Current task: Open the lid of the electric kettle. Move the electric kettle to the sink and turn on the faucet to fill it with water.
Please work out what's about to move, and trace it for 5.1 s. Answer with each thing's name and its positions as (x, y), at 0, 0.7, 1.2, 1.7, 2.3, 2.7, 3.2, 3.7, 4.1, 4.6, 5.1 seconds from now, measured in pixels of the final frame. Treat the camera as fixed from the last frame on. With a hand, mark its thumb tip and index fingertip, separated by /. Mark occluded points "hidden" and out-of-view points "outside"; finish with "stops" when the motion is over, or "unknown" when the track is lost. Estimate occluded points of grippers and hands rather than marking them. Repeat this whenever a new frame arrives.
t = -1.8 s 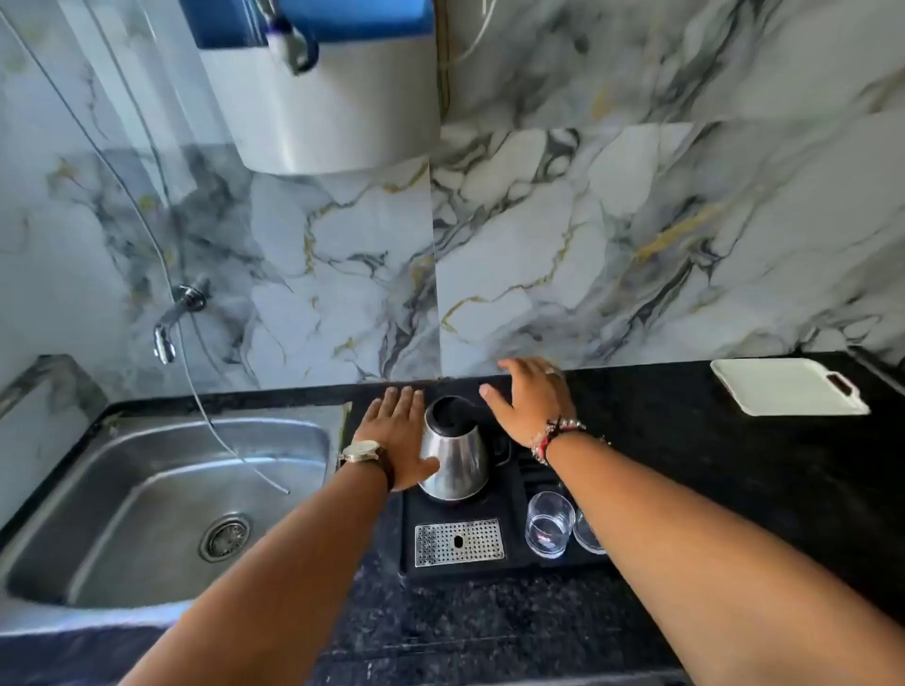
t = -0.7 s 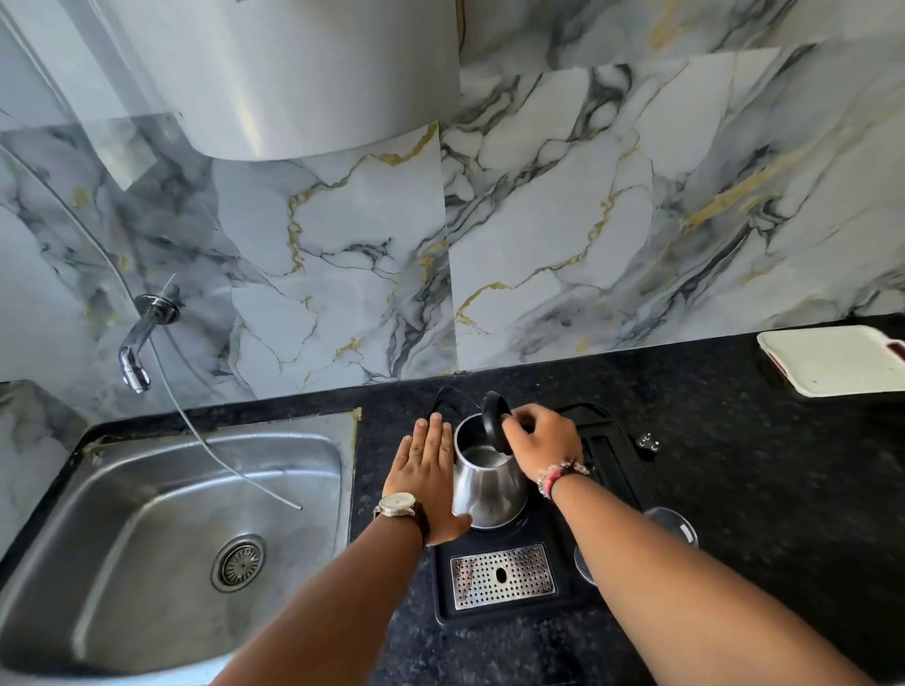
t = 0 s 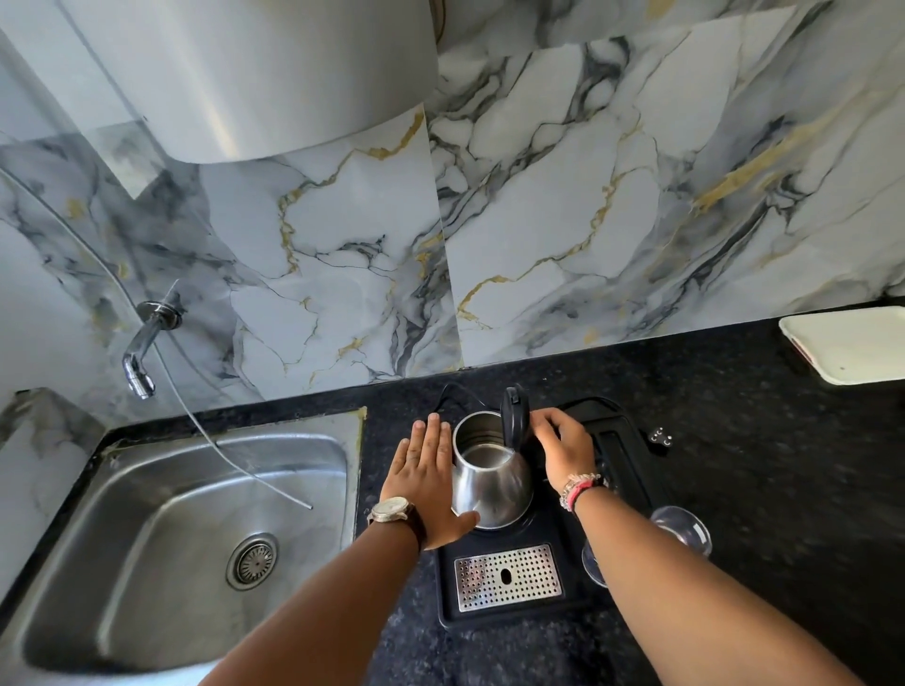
stainless steel electric kettle: (492, 472) (487, 470) (399, 470) (237, 496) (206, 480) (209, 479) (194, 471) (188, 449) stops
left hand: (480, 510)/(442, 423) (461, 515)/(428, 429) (362, 508)/(315, 432) (141, 486)/(101, 423) (136, 378)/(132, 388) (151, 375)/(135, 386) (157, 372)/(136, 375) (149, 376)/(130, 381) (120, 367)/(118, 354) (141, 408)/(134, 356) (127, 397)/(132, 352)
right hand: (532, 414)/(525, 425) (534, 412)/(549, 443) (450, 401)/(462, 435) (293, 438)/(293, 475) (254, 431)/(252, 464) (254, 429)/(247, 454) (231, 423)/(230, 446) (227, 400)/(226, 423) (230, 404)/(226, 427) (229, 408)/(229, 432) (226, 404)/(220, 427)

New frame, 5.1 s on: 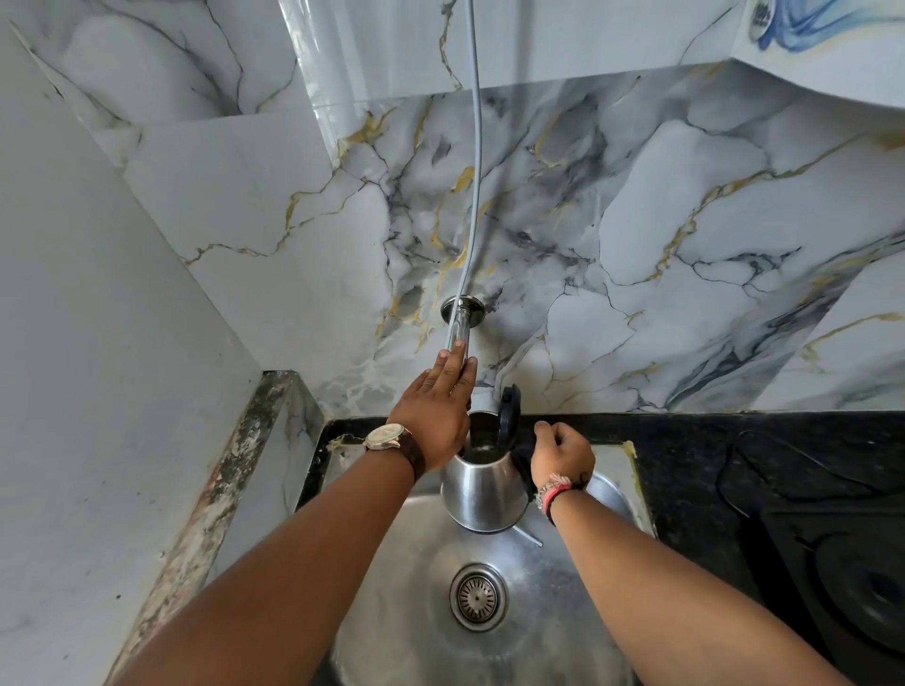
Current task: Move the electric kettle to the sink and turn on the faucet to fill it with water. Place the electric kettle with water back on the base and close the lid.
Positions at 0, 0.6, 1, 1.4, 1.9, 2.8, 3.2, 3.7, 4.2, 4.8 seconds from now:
stainless steel electric kettle: (485, 478) (484, 478) (485, 478) (483, 478) (484, 482) (561, 533) (757, 575) outside outside outside
left hand: (462, 409)/(471, 355) (463, 399)/(468, 354) (446, 404)/(479, 375) (461, 396)/(465, 359) (484, 411)/(465, 351) (543, 453)/(513, 388) (768, 528)/(709, 427) outside outside outside
right hand: (539, 427)/(544, 457) (539, 428)/(543, 457) (540, 427)/(544, 458) (537, 428)/(542, 458) (537, 430)/(543, 459) (638, 476)/(627, 505) (876, 523)/(874, 572) outside outside outside

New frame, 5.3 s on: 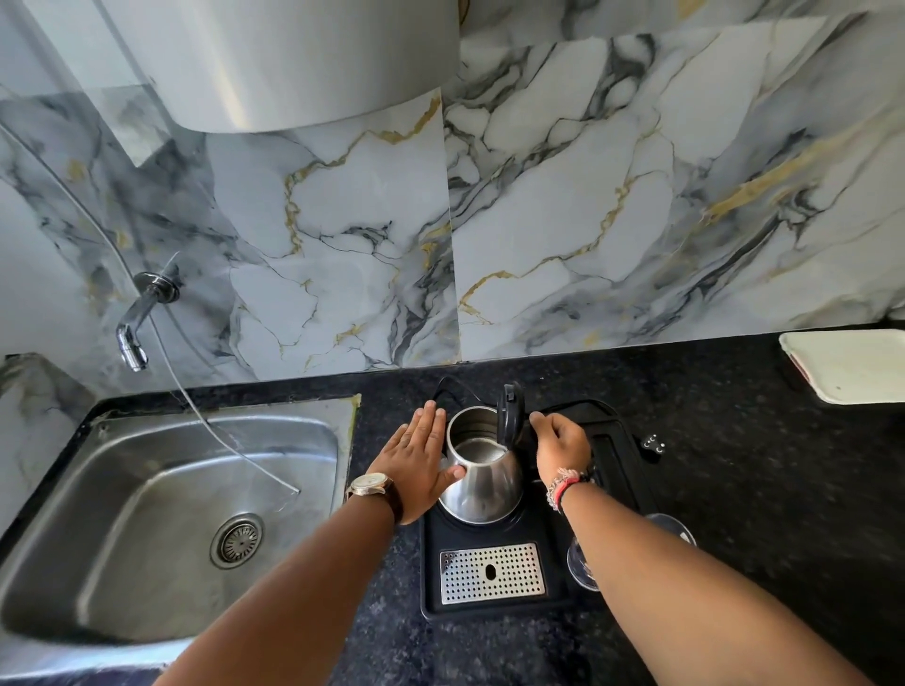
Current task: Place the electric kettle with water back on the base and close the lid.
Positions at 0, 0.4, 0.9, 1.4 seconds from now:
stainless steel electric kettle: (482, 467) (483, 469) (490, 488) (492, 483)
left hand: (461, 462)/(438, 410) (473, 462)/(441, 399) (524, 455)/(498, 384) (505, 485)/(471, 408)
right hand: (533, 415)/(548, 446) (539, 412)/(530, 434) (530, 466)/(518, 423) (521, 476)/(522, 409)

